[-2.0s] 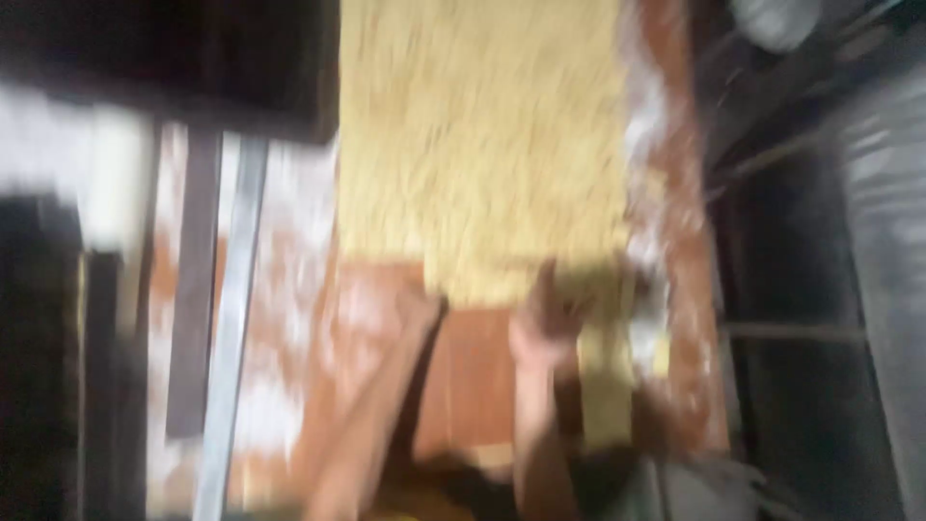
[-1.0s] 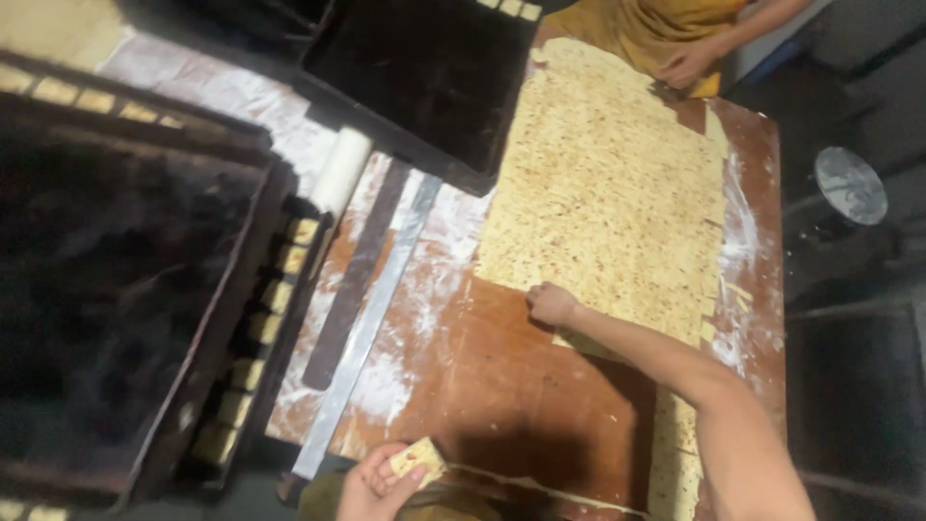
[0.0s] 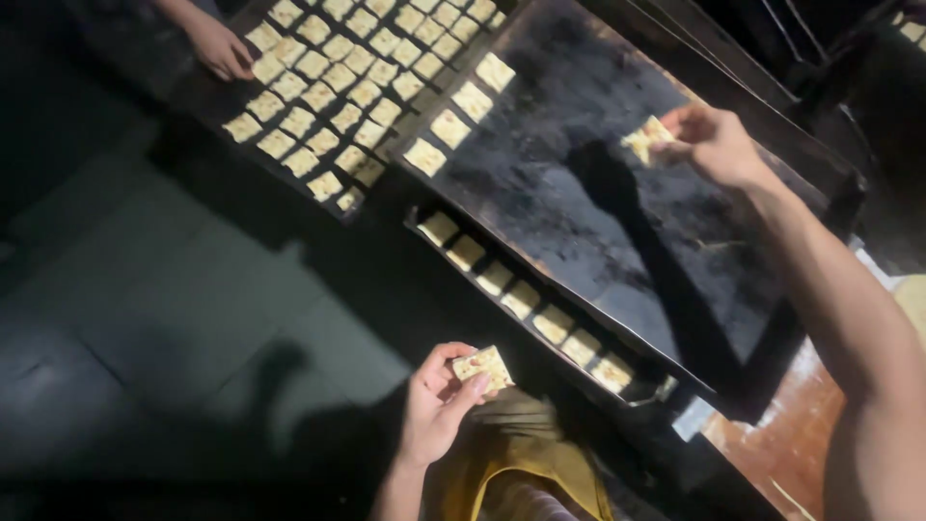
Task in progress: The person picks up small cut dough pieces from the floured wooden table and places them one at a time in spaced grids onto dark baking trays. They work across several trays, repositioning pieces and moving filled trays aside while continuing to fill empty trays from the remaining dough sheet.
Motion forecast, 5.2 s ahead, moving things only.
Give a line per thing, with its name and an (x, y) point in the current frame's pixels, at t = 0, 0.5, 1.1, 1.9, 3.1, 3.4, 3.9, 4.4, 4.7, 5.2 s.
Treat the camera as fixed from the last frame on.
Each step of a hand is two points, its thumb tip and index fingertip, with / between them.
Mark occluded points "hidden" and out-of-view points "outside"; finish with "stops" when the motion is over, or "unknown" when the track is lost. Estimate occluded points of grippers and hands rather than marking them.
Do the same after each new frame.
square dough piece: (647, 139) (535, 49) (517, 41) (515, 50) stops
square dough piece: (482, 370) (405, 226) (463, 69) (545, 10) (540, 23) stops
left hand: (485, 378)/(482, 356) (402, 226)/(399, 213) (461, 79)/(456, 56) (498, 45)/(490, 10) (400, 289)/(413, 280) (499, 393)/(506, 358) outside/(808, 489) (871, 461)/(876, 445) (876, 449)/(857, 434) (900, 446)/(881, 443)
right hand: (662, 147)/(661, 126) (536, 54)/(549, 32) (515, 56)/(526, 27) (555, 19)/(558, 15) outside outside unknown

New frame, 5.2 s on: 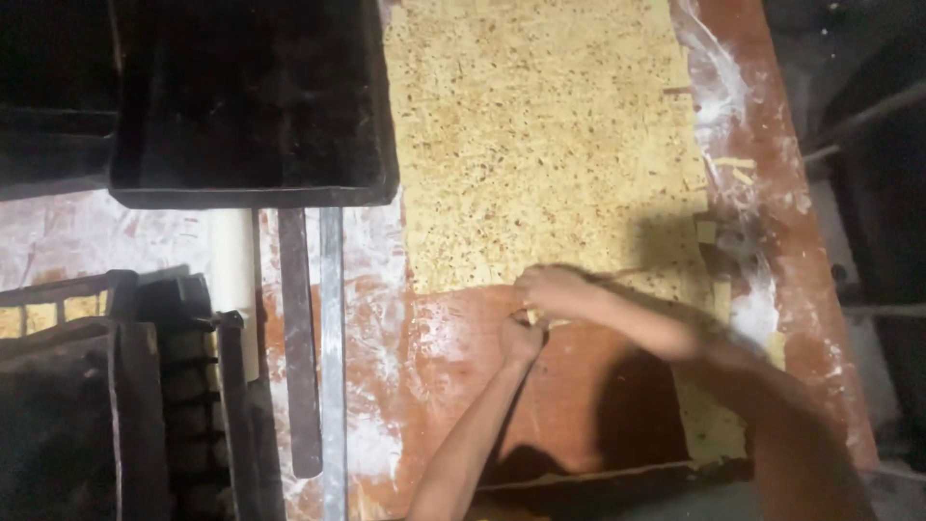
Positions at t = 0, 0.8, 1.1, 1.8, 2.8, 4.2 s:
square dough piece: hidden (456, 369) outside outside outside outside
square dough piece: (532, 316) outside outside hidden outside outside
left hand: (547, 319)/(540, 325) outside outside outside outside outside
right hand: (538, 305)/(517, 292) (472, 366)/(471, 351) outside outside outside outside

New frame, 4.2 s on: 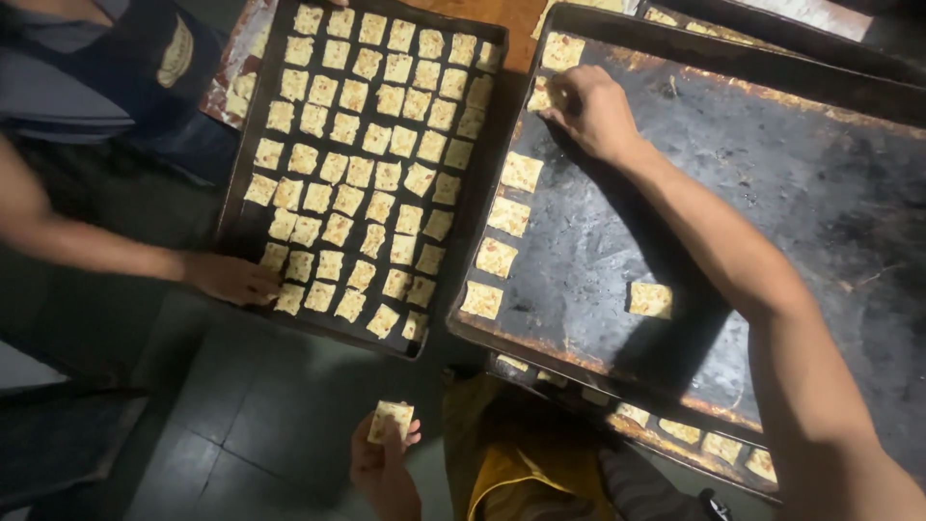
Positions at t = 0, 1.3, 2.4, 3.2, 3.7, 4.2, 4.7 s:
square dough piece: (391, 423) (392, 436) (397, 446) stops
left hand: (389, 423)/(377, 410) (390, 439)/(383, 424) (395, 448)/(389, 432) stops
right hand: (546, 112)/(555, 88) (520, 198)/(537, 162) (494, 328)/(500, 299) (502, 284)/(501, 248) (497, 290)/(501, 254) (514, 240)/(517, 203) (597, 257)/(603, 222)

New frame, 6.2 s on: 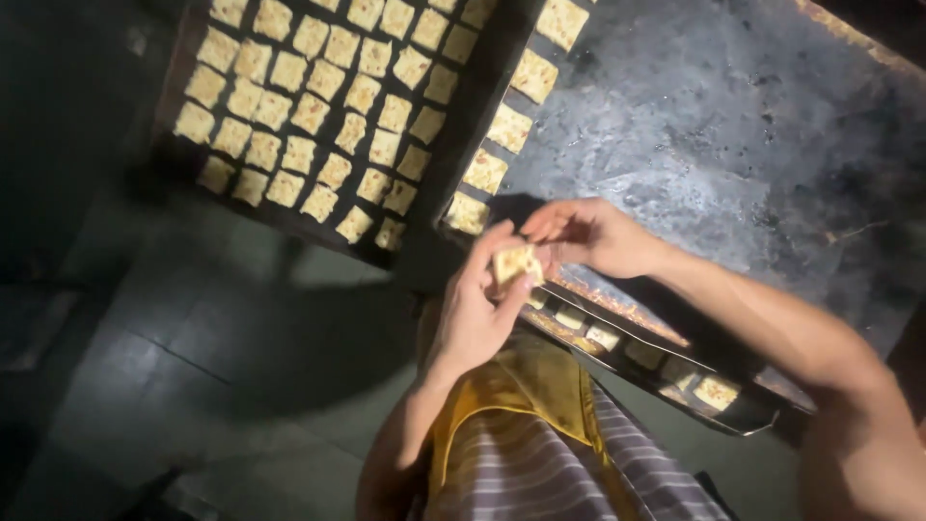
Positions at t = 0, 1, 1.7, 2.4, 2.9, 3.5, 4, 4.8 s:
square dough piece: (517, 265) (482, 219) stops
square dough piece: hidden hidden hidden hidden hidden outside outside (775, 504)
left hand: (529, 276)/(507, 226) (514, 365)/(503, 333) (629, 460)/(633, 428) outside outside outside outside (752, 488)/(742, 462)
right hand: (546, 262)/(526, 231) (653, 283)/(662, 221) outside outside outside outside outside outside

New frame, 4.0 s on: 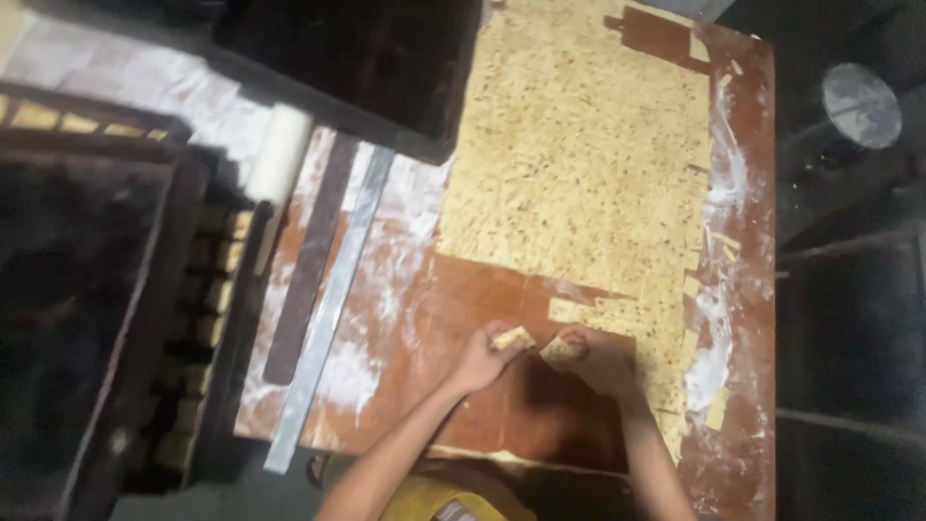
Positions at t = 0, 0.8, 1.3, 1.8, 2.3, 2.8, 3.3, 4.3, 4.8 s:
square dough piece: (560, 349) (156, 453) outside outside outside outside outside stops
square dough piece: (512, 340) outside outside outside outside outside outside outside outside
left hand: (522, 351)/(516, 343) outside outside outside outside outside outside outside outside
right hand: (551, 363)/(555, 351) (151, 464)/(153, 419) outside outside outside outside outside outside outside

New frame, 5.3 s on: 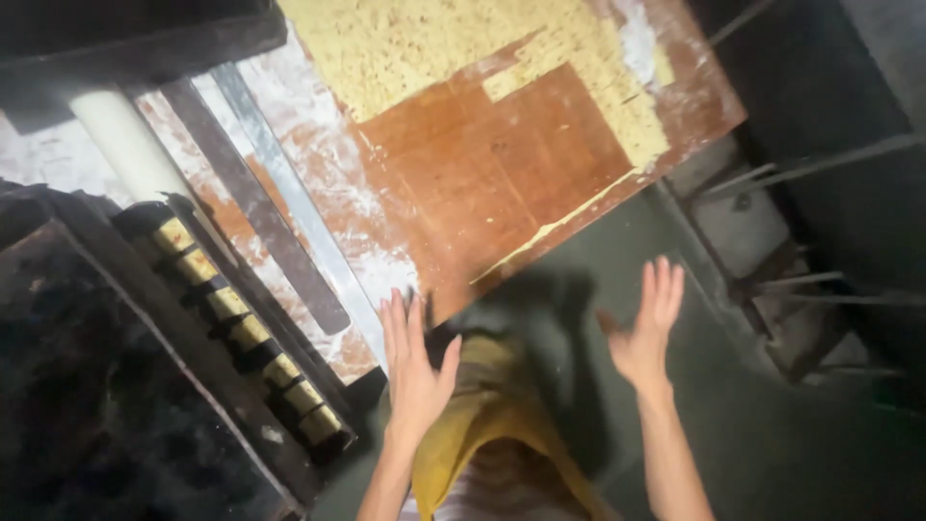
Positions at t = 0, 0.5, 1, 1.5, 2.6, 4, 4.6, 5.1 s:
square dough piece: hidden hidden hidden (488, 145) outside outside outside hidden
square dough piece: (499, 85) (499, 85) (504, 80) (469, 214) outside outside outside hidden
left hand: (460, 337)/(417, 291) (509, 132)/(495, 107) (506, 94)/(494, 81) (481, 207)/(461, 210) outside outside outside (455, 487)/(484, 467)
right hand: (599, 305)/(649, 258) (531, 119)/(520, 79) (510, 73)/(499, 72) (484, 148)/(477, 142) outside outside outside outside/(617, 482)

